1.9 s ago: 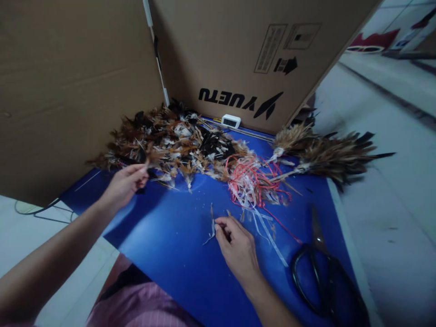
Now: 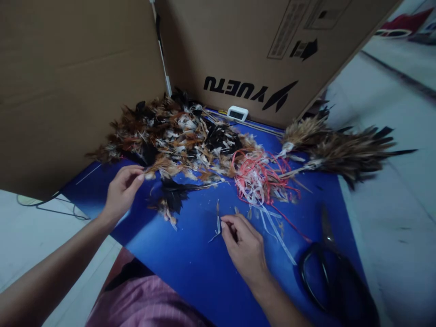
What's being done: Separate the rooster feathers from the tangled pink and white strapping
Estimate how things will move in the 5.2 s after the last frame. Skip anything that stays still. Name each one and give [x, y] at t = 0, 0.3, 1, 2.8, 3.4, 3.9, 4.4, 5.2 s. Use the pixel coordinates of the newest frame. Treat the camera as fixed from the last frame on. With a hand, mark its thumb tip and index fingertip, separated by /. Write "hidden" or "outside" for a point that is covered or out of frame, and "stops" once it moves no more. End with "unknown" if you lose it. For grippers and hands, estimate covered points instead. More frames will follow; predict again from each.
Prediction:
small bunch of brown feathers: hidden [144, 188] [153, 203] [127, 187] [122, 177] [118, 181] stops
long black feather with white base: [177, 191] [177, 191] [177, 191] [170, 181] [202, 179] [193, 179] [183, 189] [192, 188]
right hand: [225, 223]/[219, 223] [171, 227]/[178, 223] [183, 209]/[182, 213] [159, 205]/[158, 193] [199, 188]/[192, 188] [207, 187]/[198, 176] [203, 198]/[191, 190] [210, 196]/[196, 187]

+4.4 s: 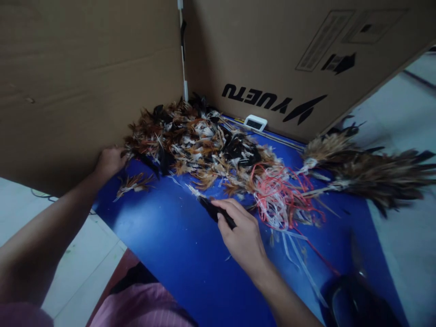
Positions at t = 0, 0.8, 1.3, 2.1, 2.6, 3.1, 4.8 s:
long black feather with white base: [215, 210] [221, 210] [214, 214] [210, 218] [209, 219] [201, 226] [201, 227]
pink strapping piece: hidden hidden hidden hidden [138, 89] [234, 99] hidden
left hand: [130, 154]/[127, 151] [111, 130]/[112, 126] [138, 153]/[136, 145] [133, 147]/[135, 147] [138, 98]/[136, 94] [224, 114]/[227, 113] [137, 140]/[130, 139]
right hand: [223, 213]/[210, 204] [232, 213]/[218, 202] [228, 215]/[214, 205] [224, 218]/[209, 211] [223, 217]/[208, 210] [198, 230]/[192, 225] [191, 236]/[189, 236]

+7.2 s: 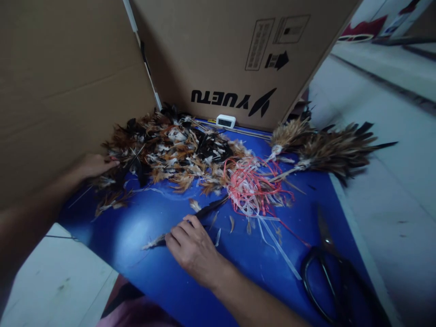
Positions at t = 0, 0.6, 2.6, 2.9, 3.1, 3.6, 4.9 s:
long white strapping strip: hidden [107, 148] [179, 109] hidden hidden hidden hidden
left hand: [120, 165]/[114, 165] [103, 152]/[100, 151] [97, 29]/[135, 92] unknown
right hand: [170, 240]/[170, 242] [170, 239]/[170, 241] [164, 249]/[168, 250] [166, 246]/[169, 246] [166, 247]/[169, 248] [169, 242]/[170, 244] [211, 199]/[204, 196]

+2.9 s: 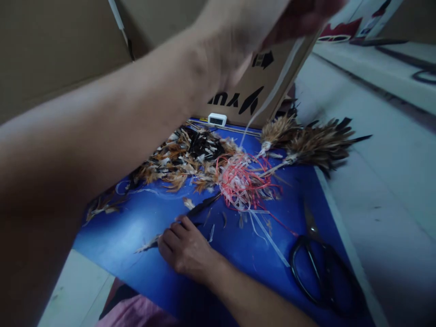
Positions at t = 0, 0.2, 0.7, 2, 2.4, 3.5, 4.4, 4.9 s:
broad black feather bunch: hidden hidden hidden [125, 159] [119, 154] [116, 151] stops
slim tan feather: hidden hidden hidden hidden hidden hidden [209, 225] [211, 214]
right hand: [161, 244]/[164, 245] [161, 246]/[164, 246] [163, 240]/[164, 242] [204, 196]/[197, 194] [193, 209]/[190, 209] [188, 210]/[187, 199] [211, 223]/[206, 214] [216, 212]/[214, 213]

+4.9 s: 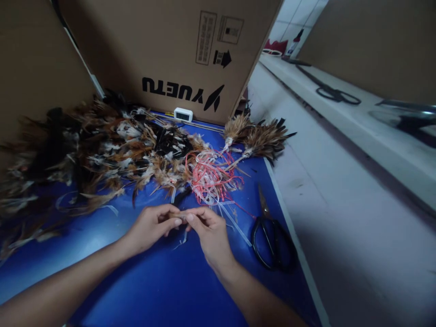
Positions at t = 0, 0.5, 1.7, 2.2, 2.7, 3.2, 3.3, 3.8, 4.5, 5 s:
slim tan feather: [183, 216] [177, 216] [166, 191] [142, 173] [134, 166] [109, 157] [111, 157] [113, 157] [112, 157] [94, 151]
left hand: [182, 220]/[181, 221] [171, 214]/[176, 216] [164, 200]/[161, 208] [144, 183]/[142, 188] [139, 179]/[138, 182] [119, 170]/[117, 171] [120, 171]/[117, 171] [123, 172]/[120, 171] [120, 170]/[118, 171] [106, 166]/[104, 167]
right hand: [188, 214]/[186, 214] [185, 220]/[179, 222] [179, 197]/[174, 193] [197, 184]/[193, 182] [179, 172]/[175, 175] [177, 184]/[167, 186] [183, 182]/[175, 183] [187, 177]/[188, 169] [207, 172]/[205, 175] [145, 212]/[148, 200]

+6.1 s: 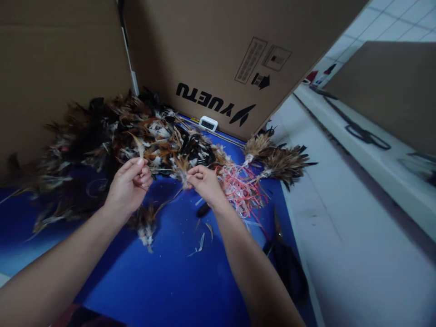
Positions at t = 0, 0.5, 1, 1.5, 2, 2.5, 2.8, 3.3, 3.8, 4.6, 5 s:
slim tan feather: [140, 146] [143, 147] [144, 149] [141, 147] [148, 150] [181, 200] [164, 177] hidden hidden hidden hidden
fluffy tan and white feather: hidden hidden hidden [189, 199] [188, 196] [203, 193] [204, 195] [203, 200] [206, 201] [205, 212] [190, 186]
left hand: [146, 163]/[144, 163] [149, 164]/[146, 164] [150, 165]/[147, 165] [147, 163]/[144, 163] [154, 167]/[150, 167] [173, 202]/[171, 206] [159, 182]/[156, 184] [195, 200]/[191, 203] [198, 203]/[194, 206] [200, 210]/[194, 217] [182, 188]/[177, 195]
right hand: [187, 177]/[187, 175] [194, 192]/[192, 194] [186, 188]/[189, 191] [194, 185]/[197, 188] [192, 200]/[190, 200] [209, 203]/[210, 206] [209, 204]/[205, 199] [206, 212]/[207, 203] [213, 220]/[209, 203] [208, 224]/[206, 208] [196, 215]/[197, 210]

